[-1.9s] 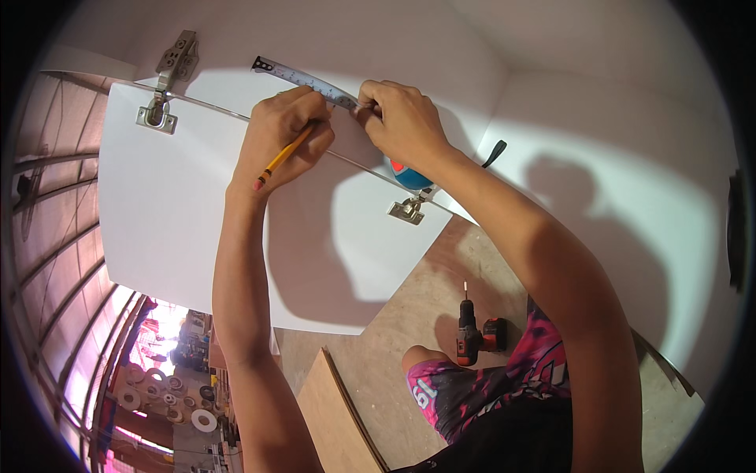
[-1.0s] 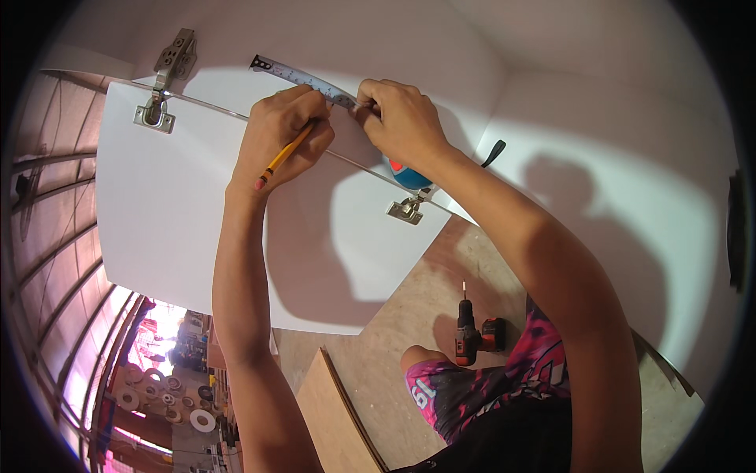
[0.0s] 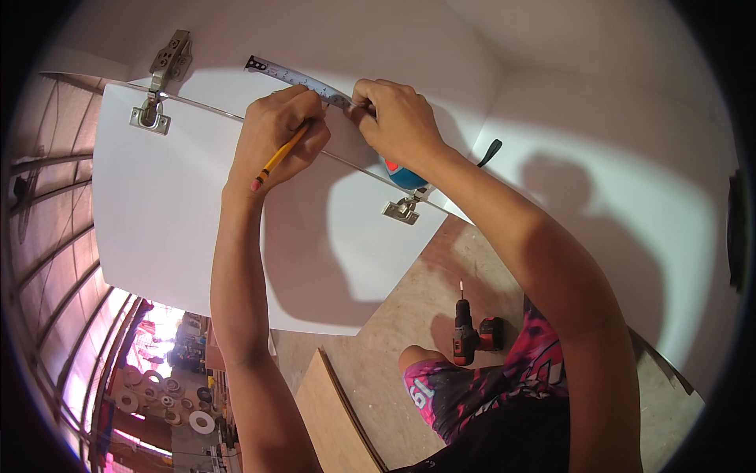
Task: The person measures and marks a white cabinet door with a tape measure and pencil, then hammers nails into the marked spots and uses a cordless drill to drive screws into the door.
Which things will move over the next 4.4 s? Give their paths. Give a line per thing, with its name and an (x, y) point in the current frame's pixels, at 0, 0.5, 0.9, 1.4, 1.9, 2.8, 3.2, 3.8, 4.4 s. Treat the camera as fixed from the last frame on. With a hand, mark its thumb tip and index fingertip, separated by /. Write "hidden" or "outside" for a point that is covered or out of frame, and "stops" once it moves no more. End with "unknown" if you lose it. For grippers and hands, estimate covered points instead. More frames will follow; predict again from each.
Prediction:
blue tape measure: (404, 175) (404, 174) (403, 175) (407, 174) (412, 167) (415, 159) (415, 158) (417, 158) (424, 151)
yellow pencil: (281, 155) (282, 153) (282, 155) (225, 161) (462, 335) (503, 350) stops
left hand: (311, 122)/(304, 123) (311, 122)/(304, 123) (311, 123)/(304, 124) (269, 123)/(264, 113) (492, 349)/(497, 349) (525, 360)/(527, 357) (526, 360)/(529, 355) stops
right hand: (359, 112)/(362, 111) (360, 112)/(362, 112) (359, 110)/(362, 111) (356, 111)/(366, 112) (357, 108)/(370, 111) (362, 102)/(376, 108) (362, 101)/(377, 107) (362, 100)/(381, 105) (368, 94)/(387, 94)

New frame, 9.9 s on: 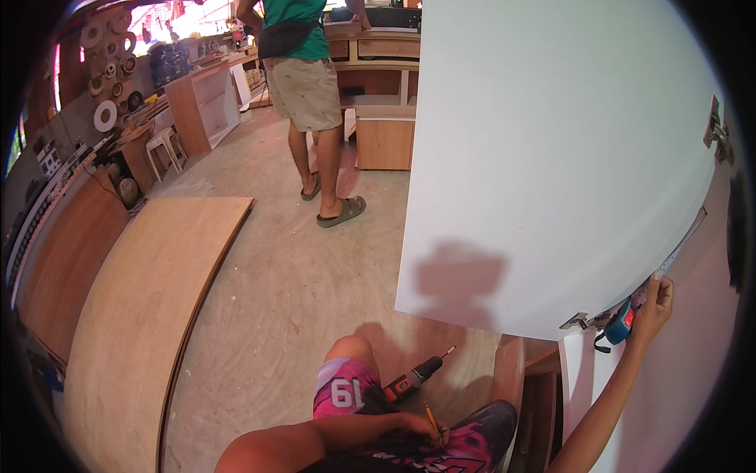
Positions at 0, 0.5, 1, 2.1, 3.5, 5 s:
blue tape measure: (620, 323) (620, 323) (620, 323) (612, 317) (654, 309) (652, 311)
yellow pencil: (432, 421) (432, 421) (432, 421) (422, 406) (624, 296) (624, 296)
left hand: (437, 446)/(444, 445) (437, 447)/(444, 446) (436, 446)/(442, 446) (434, 433)/(437, 433) (636, 266)/(645, 273) (637, 267)/(645, 272)
right hand: (659, 274)/(651, 283) (658, 275)/(650, 284) (658, 276)/(650, 283) (643, 267)/(637, 276) (676, 256)/(671, 254) (676, 258)/(669, 256)

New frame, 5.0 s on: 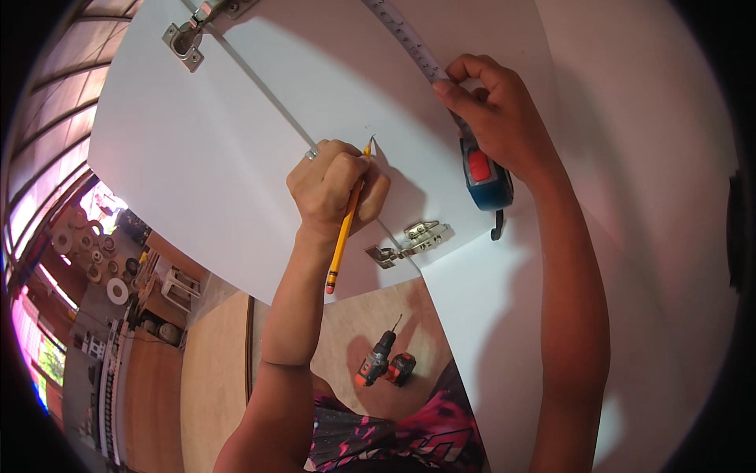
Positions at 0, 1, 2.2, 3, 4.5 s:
blue tape measure: (486, 175) (485, 177) (476, 173) (525, 157) (512, 147)
yellow pencil: (350, 215) (302, 186) (288, 173) (292, 160) (450, 69)
left hand: (362, 167)/(358, 168) (345, 153)/(345, 148) (333, 149)/(331, 146) (343, 143)/(339, 140) (527, 78)/(501, 56)
right hand: (437, 89)/(448, 93) (437, 89)/(446, 86) (444, 81)/(447, 81) (535, 83)/(537, 85) (526, 75)/(527, 79)

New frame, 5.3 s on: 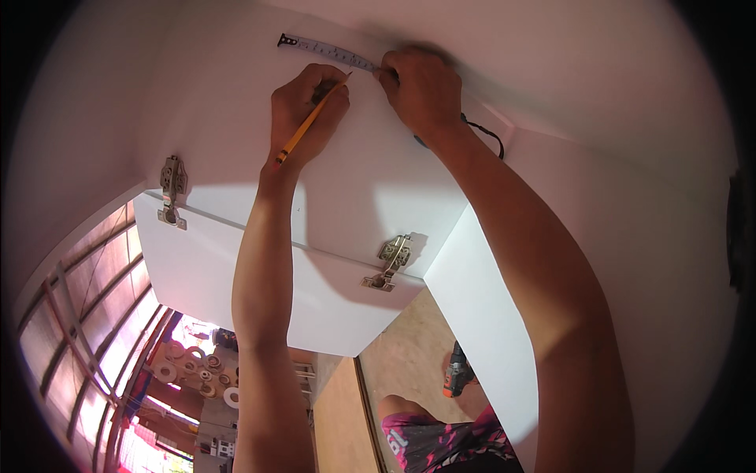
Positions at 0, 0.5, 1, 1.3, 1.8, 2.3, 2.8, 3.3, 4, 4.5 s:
blue tape measure: (421, 138) (421, 140) (419, 139) (419, 140) (419, 138) (420, 136) (417, 125) (423, 123) (428, 121) (425, 82)
yellow pencil: (312, 117) (315, 111) (318, 110) (317, 109) (319, 109) (295, 107) (339, 123) (346, 121) (322, 122) (487, 295)
left hand: (344, 90)/(344, 82) (345, 86)/(350, 79) (345, 87)/(351, 80) (344, 85)/(352, 76) (346, 85)/(352, 77) (334, 82)/(339, 75) (352, 91)/(349, 92) (355, 90)/(352, 92) (340, 85)/(339, 85) (525, 323)/(514, 257)
right hand: (383, 73)/(389, 73) (382, 74)/(389, 74) (381, 73)/(391, 73) (381, 73)/(391, 73) (380, 74)/(388, 76) (380, 73)/(387, 74) (359, 54)/(367, 56) (366, 55)/(374, 57) (367, 58)/(374, 59) (347, 25)/(363, 25)

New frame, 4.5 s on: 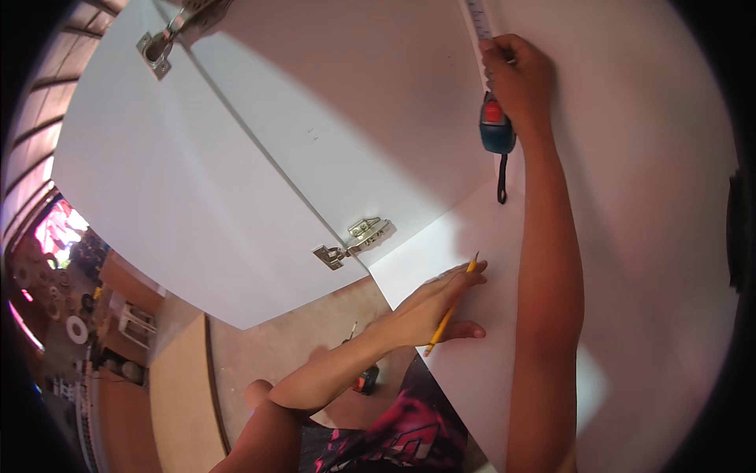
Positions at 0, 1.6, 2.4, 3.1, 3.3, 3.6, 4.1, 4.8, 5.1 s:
yellow pencil: (451, 306) (475, 308) hidden hidden hidden hidden hidden hidden hidden
left hand: (482, 335)/(484, 282) (491, 320)/(492, 275) unknown

